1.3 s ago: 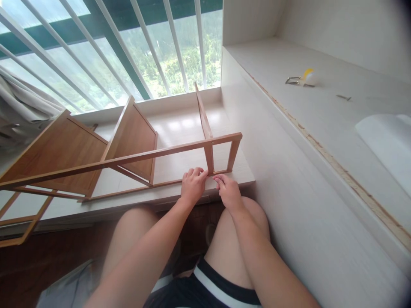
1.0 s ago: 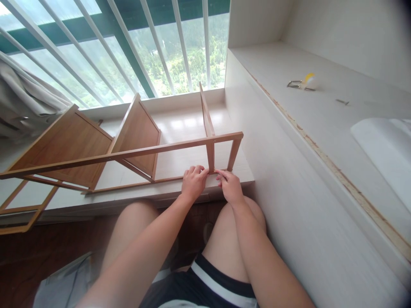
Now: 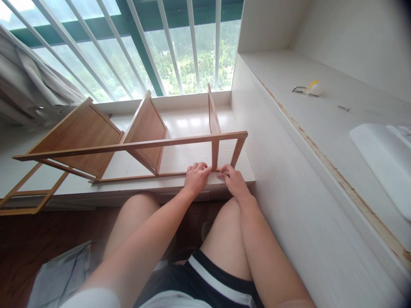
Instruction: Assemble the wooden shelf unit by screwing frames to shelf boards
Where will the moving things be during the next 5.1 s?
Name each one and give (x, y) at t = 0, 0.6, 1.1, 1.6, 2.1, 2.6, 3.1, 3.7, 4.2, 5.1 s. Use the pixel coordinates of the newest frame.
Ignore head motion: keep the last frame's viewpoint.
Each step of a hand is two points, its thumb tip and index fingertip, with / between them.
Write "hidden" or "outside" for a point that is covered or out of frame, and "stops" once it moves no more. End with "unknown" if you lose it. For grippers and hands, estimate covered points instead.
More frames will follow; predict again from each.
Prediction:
left hand: (210, 173)/(213, 171) (210, 173)/(212, 171) (209, 173)/(212, 171) (209, 173)/(212, 171) (209, 173)/(212, 170) (209, 173)/(213, 171) (219, 156)/(216, 158) (219, 156)/(216, 157) (218, 168)/(216, 157) (217, 168)/(217, 156)

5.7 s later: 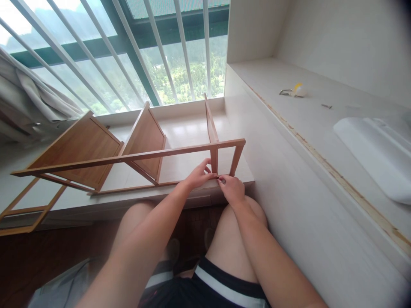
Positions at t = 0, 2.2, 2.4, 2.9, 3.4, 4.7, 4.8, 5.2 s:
small metal screw: (218, 178) (218, 191) (218, 192) hidden hidden (221, 192) stops
left hand: (217, 175)/(217, 163) (216, 188)/(219, 175) (216, 188)/(217, 176) (217, 187)/(217, 176) (224, 183)/(218, 176) (220, 179)/(220, 175) stops
right hand: (219, 180)/(220, 179) (218, 192)/(216, 197) (220, 191)/(217, 196) (217, 201)/(220, 202) (216, 199)/(219, 200) (219, 195)/(218, 198) stops

